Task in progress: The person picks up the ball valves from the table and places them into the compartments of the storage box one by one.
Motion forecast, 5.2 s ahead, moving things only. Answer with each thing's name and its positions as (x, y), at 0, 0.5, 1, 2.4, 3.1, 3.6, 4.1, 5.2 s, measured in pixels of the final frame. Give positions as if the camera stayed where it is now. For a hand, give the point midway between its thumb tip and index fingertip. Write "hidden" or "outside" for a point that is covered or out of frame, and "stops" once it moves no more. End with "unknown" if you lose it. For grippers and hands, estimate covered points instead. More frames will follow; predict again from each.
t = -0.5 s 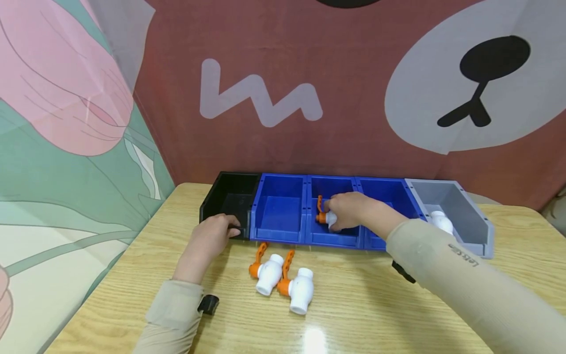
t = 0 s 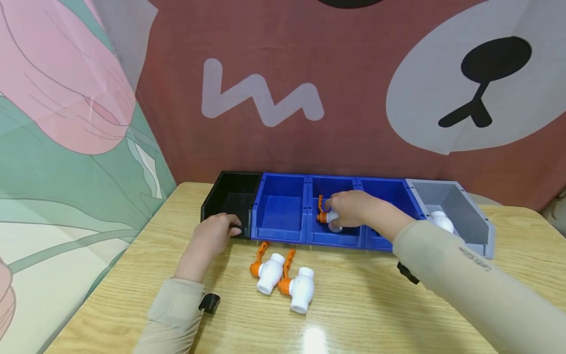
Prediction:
right hand: (331, 221) (331, 224) (337, 236) (374, 246) (398, 230) (410, 223) (418, 222) (434, 229)

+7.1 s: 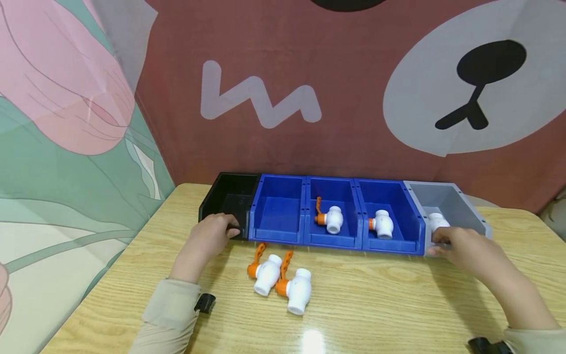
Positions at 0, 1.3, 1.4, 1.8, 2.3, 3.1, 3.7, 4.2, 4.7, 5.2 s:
white ball valve with orange handle: (296, 290) (296, 290) (296, 290) (296, 290) (296, 290) (296, 290) (296, 290) (298, 291) (299, 293) (309, 299)
left hand: (240, 230) (262, 231) (265, 233) (282, 243) (298, 262) (311, 287) (314, 303) (312, 303) (310, 307) (320, 308)

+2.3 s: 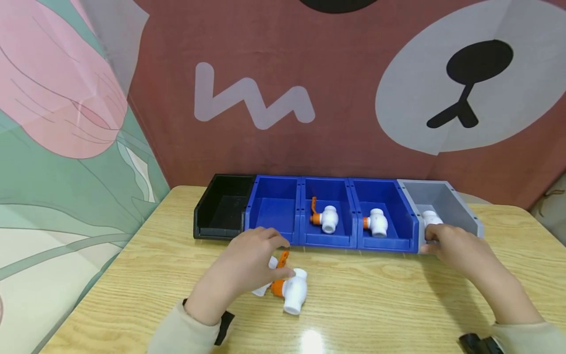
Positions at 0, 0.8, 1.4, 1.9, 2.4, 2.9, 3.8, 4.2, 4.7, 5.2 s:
white ball valve with orange handle: (293, 290) (293, 290) (293, 290) (295, 291) (296, 293) (306, 299) (308, 289) (294, 272) (285, 255) (282, 240)
left hand: (294, 262) (307, 287) (310, 303) (308, 302) (306, 307) (316, 307) (319, 293) (306, 275) (296, 259) (293, 244)

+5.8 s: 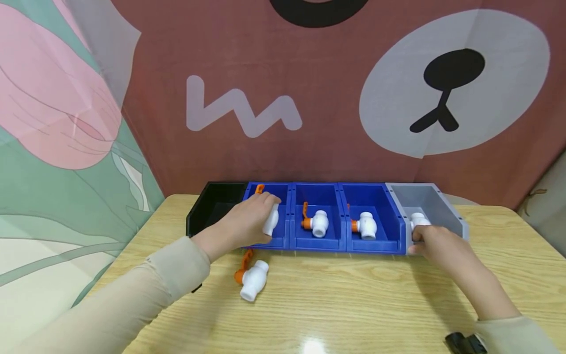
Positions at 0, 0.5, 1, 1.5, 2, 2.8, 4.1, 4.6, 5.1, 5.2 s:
left hand: (277, 222) (281, 215) (281, 215) (283, 218) (282, 219) (282, 220) (276, 224) (274, 243) (274, 270) (275, 272)

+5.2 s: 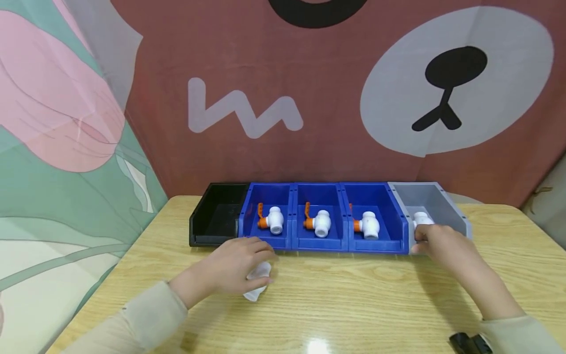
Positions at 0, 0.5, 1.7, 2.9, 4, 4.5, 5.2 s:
white ball valve with orange handle: (256, 280) (256, 280) (255, 284) (248, 296) (232, 272) (224, 255) (221, 230)
left hand: (277, 272) (277, 288) (269, 291) (261, 305) (244, 277) (237, 259) (233, 233)

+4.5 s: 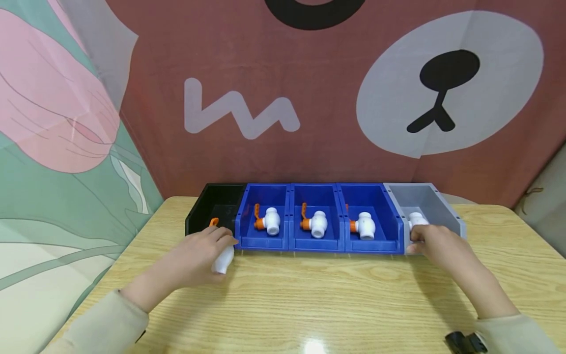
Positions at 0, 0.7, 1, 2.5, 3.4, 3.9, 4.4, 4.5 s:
white ball valve with orange handle: (220, 256) (217, 231) (215, 223) (219, 214) (222, 219) stops
left hand: (233, 260) (229, 234) (226, 227) (229, 215) (232, 220) stops

